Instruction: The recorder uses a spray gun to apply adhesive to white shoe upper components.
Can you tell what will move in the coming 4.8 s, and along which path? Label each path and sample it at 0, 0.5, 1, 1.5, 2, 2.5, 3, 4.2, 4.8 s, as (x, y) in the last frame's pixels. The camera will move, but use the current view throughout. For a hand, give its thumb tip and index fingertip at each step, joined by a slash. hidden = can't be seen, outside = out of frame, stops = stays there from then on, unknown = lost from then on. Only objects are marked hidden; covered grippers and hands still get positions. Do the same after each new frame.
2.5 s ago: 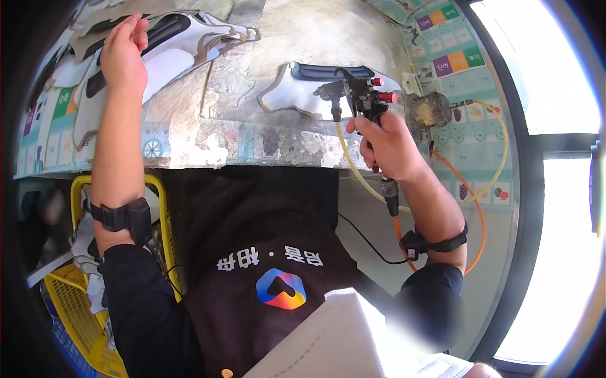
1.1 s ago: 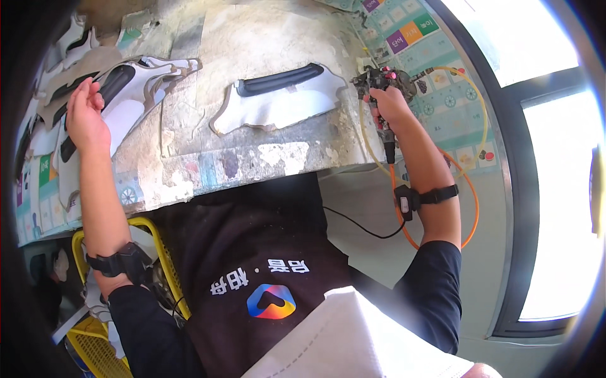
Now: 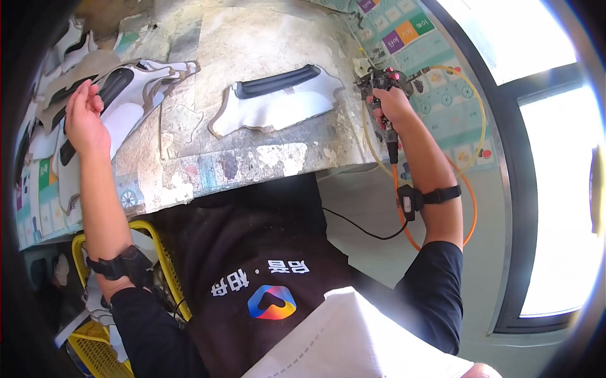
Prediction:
black spray gun with red knobs: (382, 89) (354, 66) (378, 89) (342, 94) (353, 89) (339, 106) (369, 105) (380, 118) (373, 93)
right hand: (373, 91)/(371, 99) (347, 70)/(341, 80) (369, 97)/(367, 105) (336, 115)/(338, 124) (348, 106)/(347, 116) (338, 126)/(336, 135) (363, 121)/(361, 130) (371, 137)/(368, 145) (365, 107)/(363, 115)

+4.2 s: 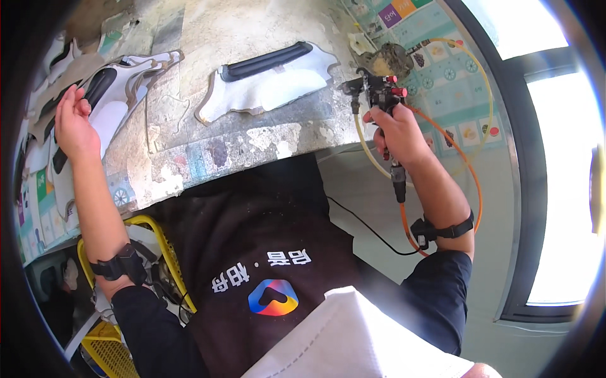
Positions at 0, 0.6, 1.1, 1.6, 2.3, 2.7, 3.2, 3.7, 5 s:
black spray gun with red knobs: (379, 93) (370, 67) (369, 61) (327, 81) (288, 89) (309, 89) (342, 80) (371, 88) (369, 83)
white shoe upper with black collar: (270, 81) (270, 81) (270, 81) (270, 81) (270, 81) (270, 81) (270, 81) (269, 77) (298, 51)
left hand: (70, 94)/(75, 87) (72, 95)/(75, 89) (71, 95)/(75, 88) (72, 92)/(75, 85) (71, 94)/(75, 88) (74, 89)/(78, 83) (98, 83)/(100, 79) (258, 58)/(254, 55) (264, 24)/(260, 22)
right hand: (370, 113)/(368, 122) (362, 82)/(361, 90) (360, 76)/(360, 86) (326, 103)/(324, 113) (295, 114)/(299, 129) (309, 113)/(313, 122) (336, 102)/(336, 104) (366, 108)/(380, 86) (366, 106)/(381, 88)

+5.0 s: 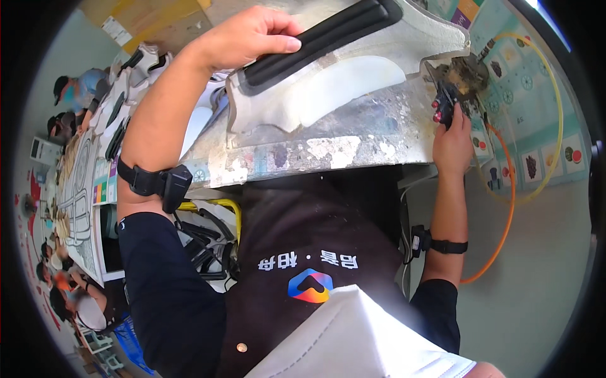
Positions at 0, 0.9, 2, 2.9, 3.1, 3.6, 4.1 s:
white shoe upper with black collar: (201, 113) (201, 113) (194, 122) (340, 89) (339, 91) (323, 85) (324, 94)
left hand: (297, 49)/(300, 46) (97, 191)/(96, 188) (185, 133)/(171, 126) (333, 116)/(333, 84) (335, 120)/(333, 91) (390, 87)/(389, 81) (371, 121)/(371, 102)

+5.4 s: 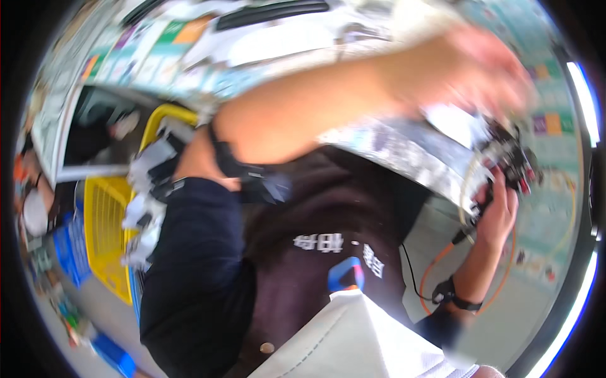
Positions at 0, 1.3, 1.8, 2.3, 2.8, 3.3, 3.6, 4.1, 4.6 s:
black spray gun with red knobs: (507, 165) (478, 95) (457, 101) (459, 104) (482, 118) (501, 141) (511, 151) (521, 167) (516, 154)
left hand: (511, 88)/(510, 90) (331, 30)/(329, 18) (321, 16)/(322, 11) (318, 16)/(320, 10) (324, 16)/(318, 9) (336, 29)/(331, 13) stops
right hand: (497, 179)/(489, 167) (472, 113)/(467, 124) (452, 123)/(447, 136) (460, 121)/(445, 131) (478, 128)/(465, 143) (496, 148)/(484, 160) (503, 157)/(495, 168) (512, 171)/(504, 179) (511, 153)/(504, 159)

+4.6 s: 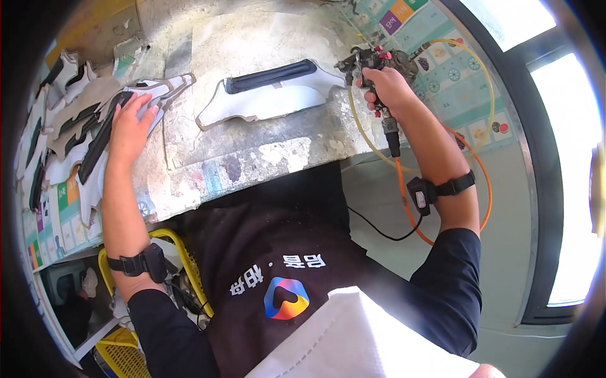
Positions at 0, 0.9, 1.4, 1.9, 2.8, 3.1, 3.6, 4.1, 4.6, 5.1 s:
black spray gun with red knobs: (369, 68) (389, 78) (331, 83) (320, 84) (345, 95) (352, 99) (368, 102) (361, 93) (360, 103) (372, 80)
left hand: (152, 109)/(147, 97) (152, 108)/(148, 97) (153, 108)/(148, 97) (152, 109)/(148, 96) (151, 108)/(148, 97) (153, 107)/(150, 97) (152, 106)/(150, 95) (148, 110)/(146, 98) (141, 119)/(142, 104) (139, 122)/(142, 104)
right hand: (364, 72)/(362, 82) (383, 83)/(383, 94) (330, 95)/(331, 112) (321, 98)/(322, 115) (345, 111)/(342, 129) (351, 114)/(347, 131) (367, 117)/(363, 133) (361, 107)/(358, 122) (367, 117)/(359, 124) (370, 97)/(369, 107)

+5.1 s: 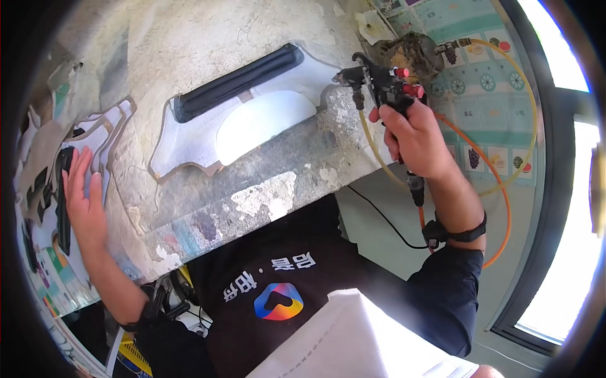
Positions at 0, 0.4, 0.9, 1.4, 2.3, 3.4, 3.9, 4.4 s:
black spray gun with red knobs: (386, 88) (386, 83) (393, 81) (317, 124) (236, 130) (390, 119) (393, 120) (336, 178)
white shoe upper with black collar: (246, 112) (246, 112) (246, 112) (246, 112) (246, 112) (248, 100) (248, 188) (198, 189)
left hand: (92, 175)/(88, 149) (92, 176)/(88, 152) (93, 177)/(88, 152) (98, 174)/(91, 152) (97, 166)/(91, 148) (231, 78)/(230, 65) (175, 144)/(182, 107) (171, 168)/(171, 145)
right hand: (381, 114)/(376, 125) (381, 111)/(373, 120) (388, 101)/(381, 113) (329, 152)/(321, 162) (268, 163)/(267, 175) (378, 140)/(377, 125) (382, 138)/(384, 117) (336, 203)/(319, 200)

